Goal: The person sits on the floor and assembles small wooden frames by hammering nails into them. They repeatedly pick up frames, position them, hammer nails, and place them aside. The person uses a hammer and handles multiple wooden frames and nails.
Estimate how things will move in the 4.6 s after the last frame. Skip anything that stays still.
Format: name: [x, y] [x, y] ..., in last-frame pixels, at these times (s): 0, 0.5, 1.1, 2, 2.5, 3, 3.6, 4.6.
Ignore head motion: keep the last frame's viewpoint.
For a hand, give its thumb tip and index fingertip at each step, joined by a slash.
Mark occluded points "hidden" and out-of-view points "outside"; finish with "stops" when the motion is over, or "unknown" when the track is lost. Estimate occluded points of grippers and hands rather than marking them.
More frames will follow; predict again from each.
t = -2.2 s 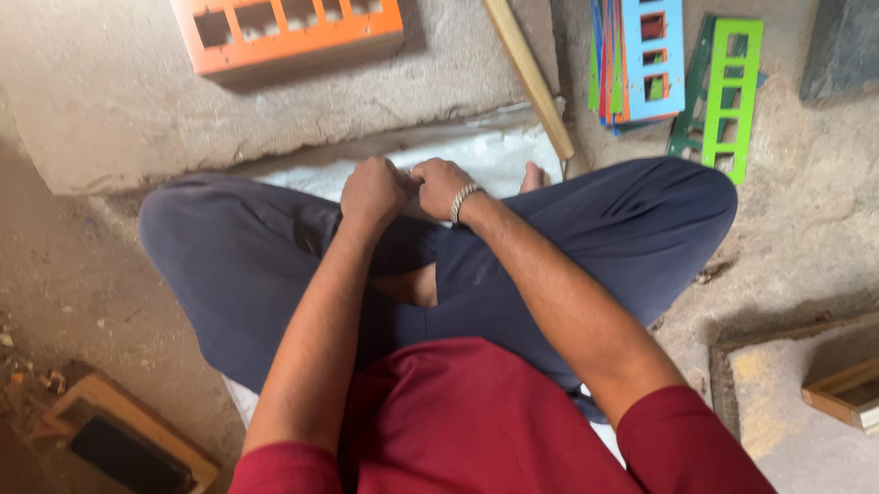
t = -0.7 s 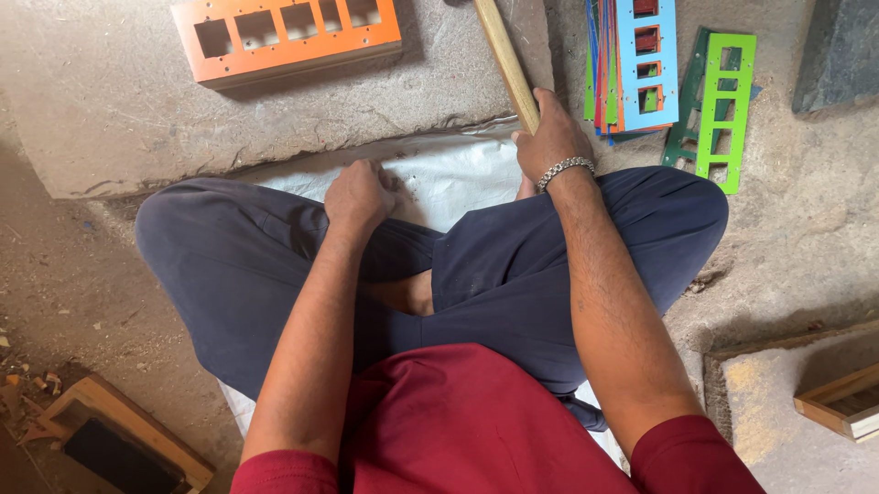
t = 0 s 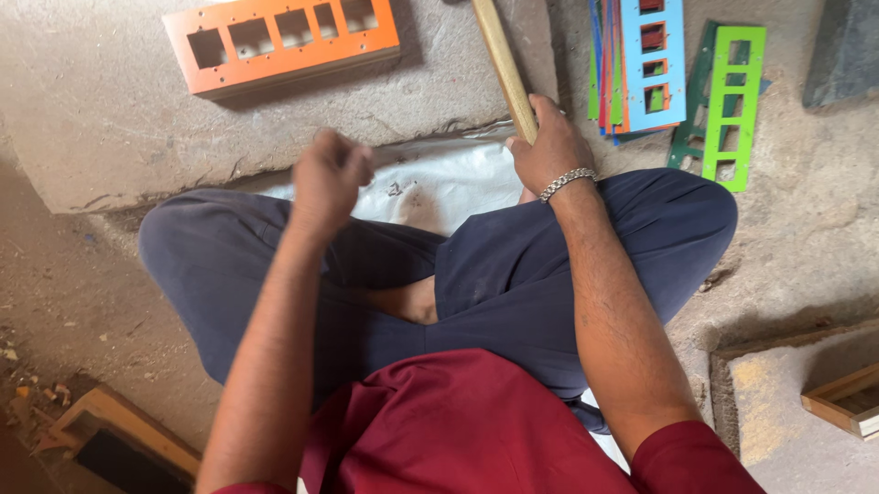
wooden-handled hammer: [503, 63] [493, 53] [487, 62] [420, 43] [415, 30] [413, 33] [420, 15] outside
left hand: [366, 151]/[358, 158] outside outside outside outside outside outside outside
right hand: [512, 147]/[535, 102] [495, 148]/[521, 107] [485, 152]/[509, 117] [439, 131]/[455, 59] [438, 120]/[443, 55] [439, 124]/[443, 61] [437, 113]/[447, 50] [442, 85]/[447, 15]

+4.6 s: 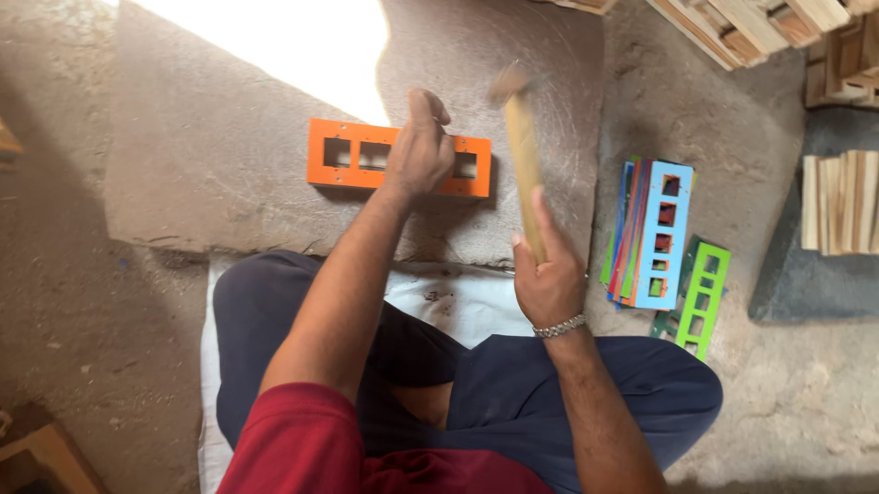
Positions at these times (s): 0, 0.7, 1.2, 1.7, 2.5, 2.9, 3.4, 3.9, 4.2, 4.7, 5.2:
wooden-handled hammer: [526, 162] [539, 255] [541, 247] [540, 242] [540, 245] [541, 246] [541, 247] [543, 249] [547, 253] [503, 234] [447, 207]
wooden frame with orange faceplate: [398, 159] [400, 160] [417, 160] [422, 160] [422, 160] [422, 160] [422, 160] [422, 160] [426, 164] stops
left hand: [437, 133]/[434, 108] [429, 128]/[428, 82] [348, 191]/[339, 97] [406, 220]/[377, 148] [421, 289]/[419, 272] [424, 285]/[424, 282] [439, 282]/[429, 283] [349, 131]/[348, 123] [360, 125]/[364, 138] [383, 134]/[377, 153] [381, 137]/[383, 134]
right hand: [519, 245]/[541, 201] [515, 289]/[549, 246] [521, 279]/[550, 245] [524, 275]/[543, 237] [524, 279]/[544, 241] [523, 280]/[545, 241] [524, 280]/[544, 244] [526, 285]/[547, 247] [527, 291]/[554, 252] [492, 305]/[519, 253] [451, 281]/[467, 230]

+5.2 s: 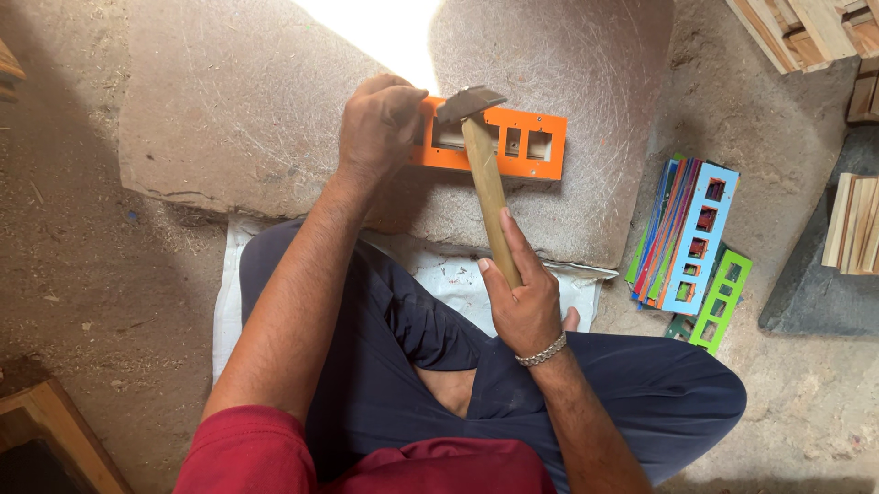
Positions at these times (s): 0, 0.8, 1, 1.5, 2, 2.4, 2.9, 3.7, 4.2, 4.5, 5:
wooden-handled hammer: [488, 185] [480, 159] [480, 159] [504, 162] [474, 160] [466, 159] [572, 271] [617, 246] [667, 227] [614, 207] [697, 231]
wooden frame with orange faceplate: [467, 137] [466, 136] [466, 136] [468, 136] [467, 134] [469, 133] [471, 134] [508, 129] [517, 118] stops
left hand: [420, 100]/[422, 96] [413, 97]/[384, 49] [412, 95]/[385, 48] [401, 96]/[375, 44] [387, 104]/[374, 60] [387, 105]/[373, 66] [462, 125]/[453, 71] [533, 174]/[480, 92] [534, 160]/[487, 87] stops
right hand: [483, 264]/[507, 212] [481, 238]/[499, 185] [481, 238]/[498, 185] [495, 236]/[523, 176] [488, 213]/[504, 172] [476, 227]/[485, 182] [549, 305]/[569, 270] [589, 300]/[636, 248] [630, 313]/[697, 256] [597, 294]/[647, 231] [644, 308]/[741, 260]

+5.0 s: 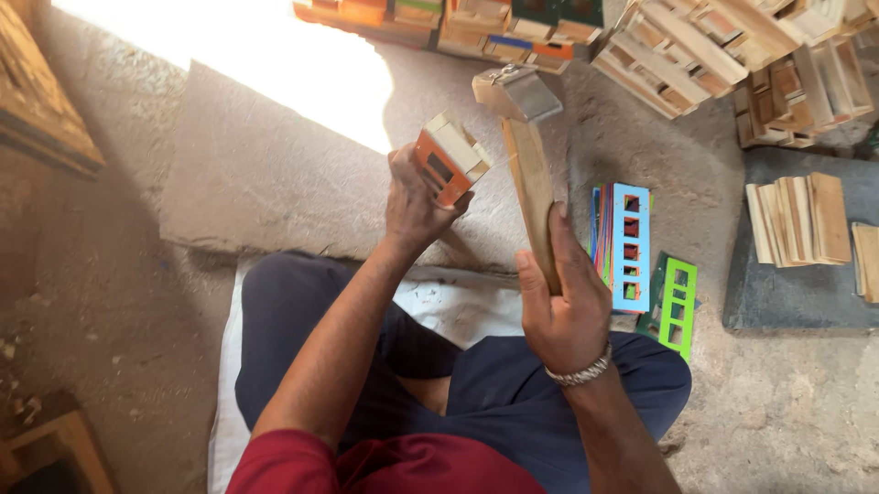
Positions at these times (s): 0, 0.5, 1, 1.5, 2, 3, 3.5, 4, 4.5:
wooden-handled hammer: [534, 189] [502, 197] [546, 247] [511, 281] [504, 282] [492, 227] [524, 255] [510, 268] [494, 259]
wooden frame with orange faceplate: [446, 163] [444, 160] [371, 173] [360, 201] [368, 202] [423, 173] [383, 192] [383, 198] [393, 216]
left hand: [471, 194]/[419, 145] [468, 192]/[419, 146] [369, 145]/[326, 180] [389, 261]/[419, 186] [427, 240]/[416, 182] [466, 196]/[411, 143] [425, 213]/[430, 161] [390, 235]/[383, 187] [394, 241]/[384, 198]
right hand: [522, 252]/[562, 200] [506, 265]/[530, 213] [534, 294]/[562, 248] [504, 293]/[516, 270] [500, 295]/[508, 272] [503, 289]/[518, 228] [516, 271]/[532, 244] [508, 271]/[508, 251] [487, 298]/[508, 257]

